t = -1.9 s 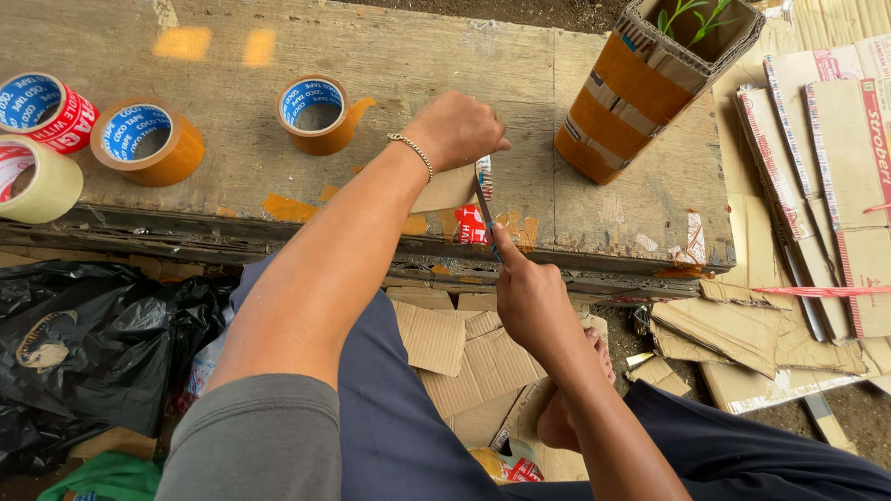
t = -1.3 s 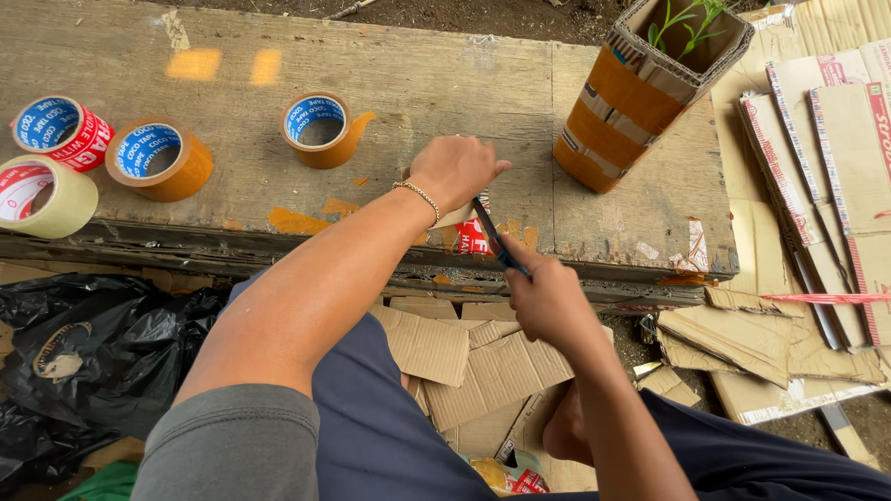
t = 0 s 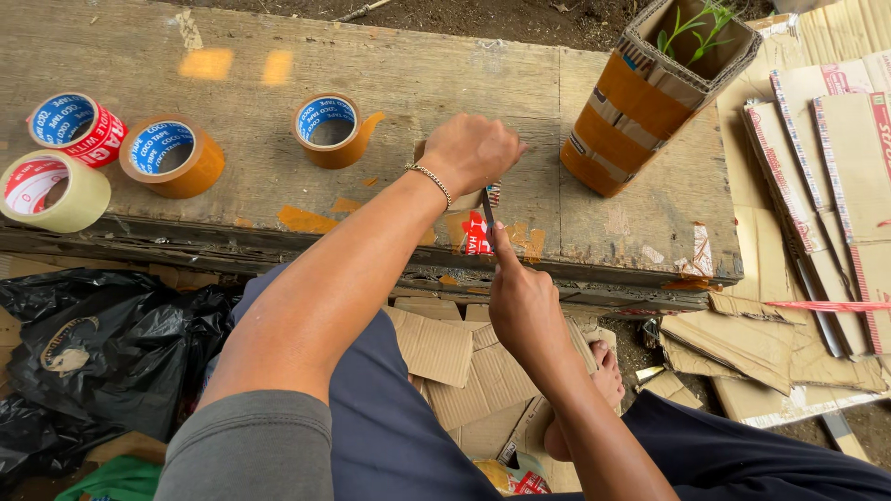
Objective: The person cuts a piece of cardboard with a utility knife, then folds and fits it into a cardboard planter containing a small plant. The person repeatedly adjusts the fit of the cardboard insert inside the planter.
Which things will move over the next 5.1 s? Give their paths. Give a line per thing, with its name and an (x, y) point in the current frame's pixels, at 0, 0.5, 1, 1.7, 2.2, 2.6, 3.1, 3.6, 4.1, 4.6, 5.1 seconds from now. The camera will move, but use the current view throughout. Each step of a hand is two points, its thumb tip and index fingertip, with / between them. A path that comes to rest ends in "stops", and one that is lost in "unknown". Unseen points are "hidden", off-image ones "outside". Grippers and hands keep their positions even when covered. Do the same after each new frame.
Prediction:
blue utility knife: (496, 242) (489, 242) (476, 260) (640, 239) (673, 187) stops
small square cardboard piece: (462, 192) (450, 179) (414, 160) (472, 238) (548, 185) (763, 75) (722, 102) (622, 75) (541, 121) (597, 109) (682, 59)
taped cardboard planter with plant: (650, 100) (650, 100) (650, 100) (650, 100) (650, 100) (650, 100) (624, 120) (557, 147) (551, 196) (561, 187) (540, 164)
left hand: (537, 145)/(498, 157) (520, 134)/(479, 152) (464, 99)/(430, 121) (551, 174)/(523, 157) (546, 91)/(549, 124) (580, 72)/(578, 39) (582, 159)/(615, 27) (571, 226)/(514, 55) (538, 258)/(522, 91) (540, 259)/(535, 97) (534, 238)/(513, 74)
right hand: (500, 273)/(499, 223) (500, 291)/(498, 229) (493, 312)/(485, 257) (683, 244)/(673, 232) (587, 202)/(577, 184) (812, 103)/(832, 43) (710, 124)/(685, 120) (638, 88)/(607, 92) (536, 101)/(527, 128) (644, 100)/(582, 116) (778, 0)/(656, 22)

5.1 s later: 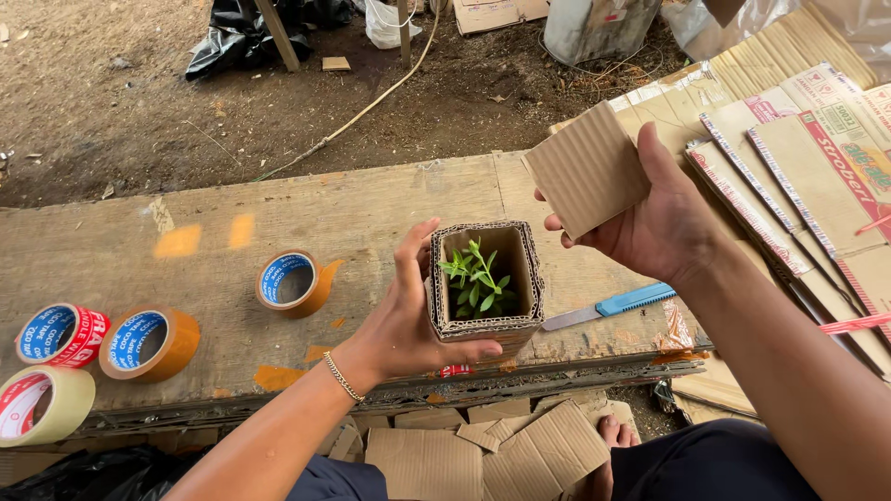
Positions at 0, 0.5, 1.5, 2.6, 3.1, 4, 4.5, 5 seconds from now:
small square cardboard piece: (588, 170) (561, 204) (542, 223) (542, 224) (554, 234) (544, 227) (574, 199) (581, 178)
taped cardboard planter with plant: (486, 288) (490, 284) (495, 300) (490, 289) (455, 260) (493, 260) (497, 265) (500, 276)
left hand: (497, 359)/(437, 221) (492, 355)/(446, 223) (495, 374)/(445, 238) (496, 359)/(446, 227) (493, 278)/(383, 193) (500, 314)/(440, 207) (494, 327)/(442, 208) (485, 345)/(455, 218)
right hand: (649, 117)/(557, 142) (554, 270)/(586, 144) (534, 259)/(553, 179) (543, 275)/(531, 240) (554, 292)/(547, 180) (560, 217)/(546, 208) (612, 180)/(615, 146) (628, 166)/(635, 139)

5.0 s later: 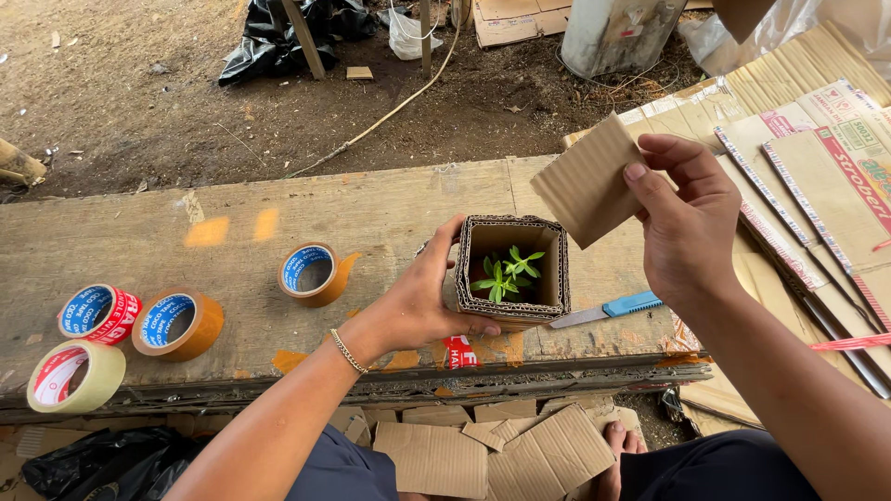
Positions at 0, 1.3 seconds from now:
small square cardboard piece: (592, 181) (581, 202)
taped cardboard planter with plant: (511, 273) (508, 253)
left hand: (494, 337)/(470, 216) (504, 299)/(454, 188)
right hand: (637, 170)/(645, 144) (568, 227)/(579, 185)

